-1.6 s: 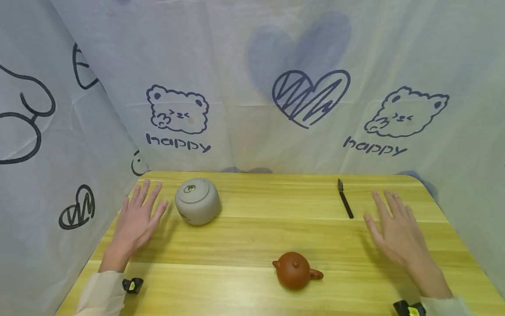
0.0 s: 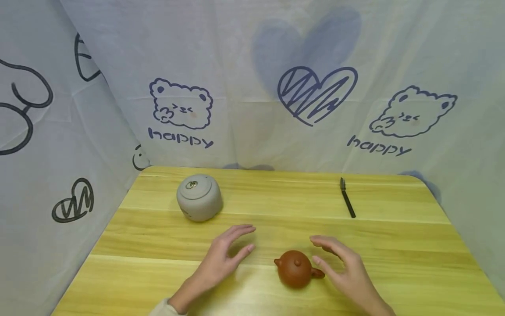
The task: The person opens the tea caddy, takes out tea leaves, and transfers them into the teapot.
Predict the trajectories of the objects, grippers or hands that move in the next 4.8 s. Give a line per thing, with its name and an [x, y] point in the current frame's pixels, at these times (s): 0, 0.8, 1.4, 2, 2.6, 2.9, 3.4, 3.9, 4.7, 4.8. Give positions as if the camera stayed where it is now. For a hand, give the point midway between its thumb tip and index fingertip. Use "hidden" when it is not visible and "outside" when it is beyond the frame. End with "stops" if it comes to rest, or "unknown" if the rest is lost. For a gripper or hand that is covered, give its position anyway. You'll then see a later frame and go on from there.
brown clay teapot: [295, 270] [296, 270] [292, 266] [279, 246] [272, 227] [270, 223] stops
brown clay teapot lid: [297, 263] [298, 261] [294, 258] [280, 239] [273, 219] [271, 215] [270, 213] [271, 213] [280, 219] [282, 222]
left hand: [253, 233] [277, 254] [276, 251] [264, 232] [258, 216] [256, 211] stops
right hand: [307, 244] [293, 253] [288, 251] [275, 232] [269, 214] [266, 209] [265, 205] [266, 204] [278, 212] [280, 214]

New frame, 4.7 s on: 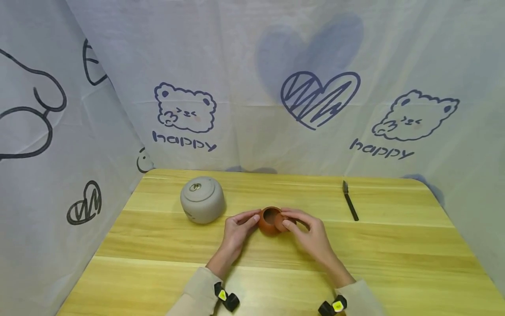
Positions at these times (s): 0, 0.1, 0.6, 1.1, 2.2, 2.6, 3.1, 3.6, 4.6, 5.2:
brown clay teapot lid: [282, 222] [284, 225] [296, 236] [297, 241] stops
left hand: [257, 211] [257, 211] [258, 211] [257, 210] [257, 210] [256, 207] [245, 196] [218, 183] [197, 183] [198, 184]
right hand: [280, 215] [282, 217] [292, 227] [290, 232] [291, 233] [295, 226] [289, 215] [266, 202] [231, 194] [219, 194]

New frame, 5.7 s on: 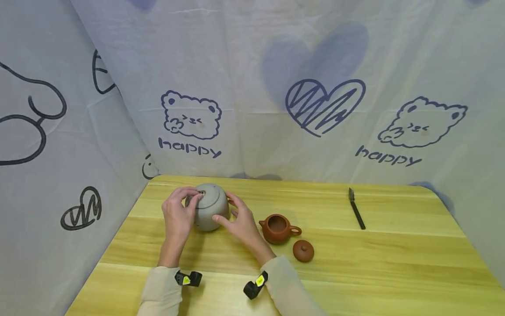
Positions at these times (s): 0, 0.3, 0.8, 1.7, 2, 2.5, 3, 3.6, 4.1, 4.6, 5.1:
gray tea caddy lid: [205, 196] [206, 197] [206, 197] [205, 192] [202, 187] [196, 190] [191, 188] [182, 186] [173, 195] [170, 205] [171, 208]
left hand: [201, 192] [201, 192] [201, 191] [200, 188] [198, 185] [193, 186] [188, 187] [178, 186] [169, 193] [167, 201] [168, 205]

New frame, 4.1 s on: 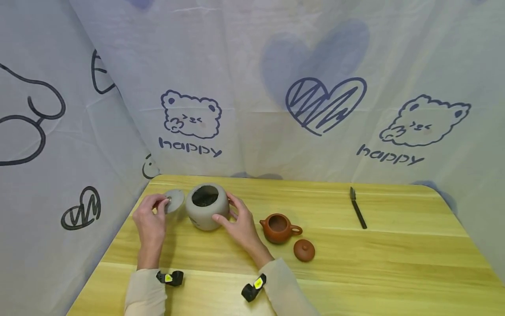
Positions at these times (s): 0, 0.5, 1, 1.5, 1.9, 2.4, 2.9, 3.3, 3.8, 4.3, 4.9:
gray tea caddy lid: [173, 201] [170, 211] [171, 214] [170, 214] [164, 216] stops
left hand: [169, 196] [167, 204] [169, 208] [166, 210] [165, 209] [169, 206] [185, 197] [194, 197] [199, 199] stops
right hand: [221, 201] [221, 200] [221, 200] [221, 200] [221, 200] [221, 201] [225, 199] [233, 200] [252, 211] [282, 215] [316, 203]

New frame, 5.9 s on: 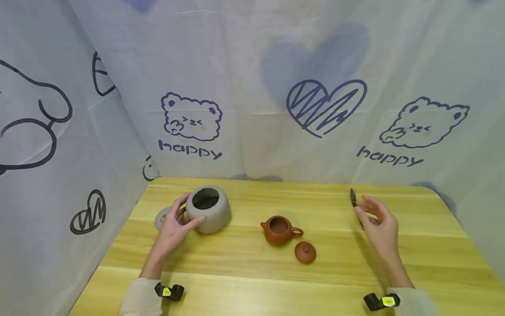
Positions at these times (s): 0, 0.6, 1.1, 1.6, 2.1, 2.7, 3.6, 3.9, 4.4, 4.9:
black tea scoop: [357, 208] [357, 208] [357, 210] [356, 209] [353, 209] [352, 208] [338, 211] [335, 207] [325, 197] [307, 186]
right hand: [352, 200] [354, 207] [353, 212] [352, 216] [355, 213] [357, 206] [347, 202] [344, 197] [335, 189] [321, 181]

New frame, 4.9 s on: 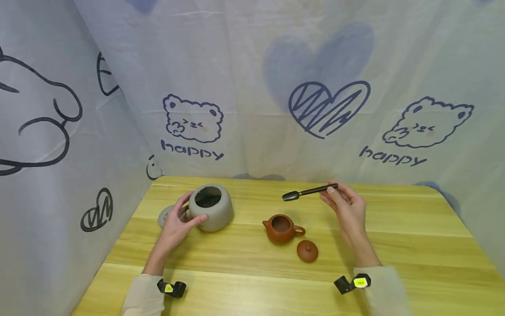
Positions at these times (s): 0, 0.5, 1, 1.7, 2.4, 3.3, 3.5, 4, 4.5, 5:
black tea scoop: [310, 191] [291, 193] [273, 189] [246, 185] [226, 188] [218, 196] stops
right hand: [323, 183] [305, 184] [286, 181] [260, 175] [235, 178] [222, 187] [219, 189] [217, 190] [221, 191] [224, 190]

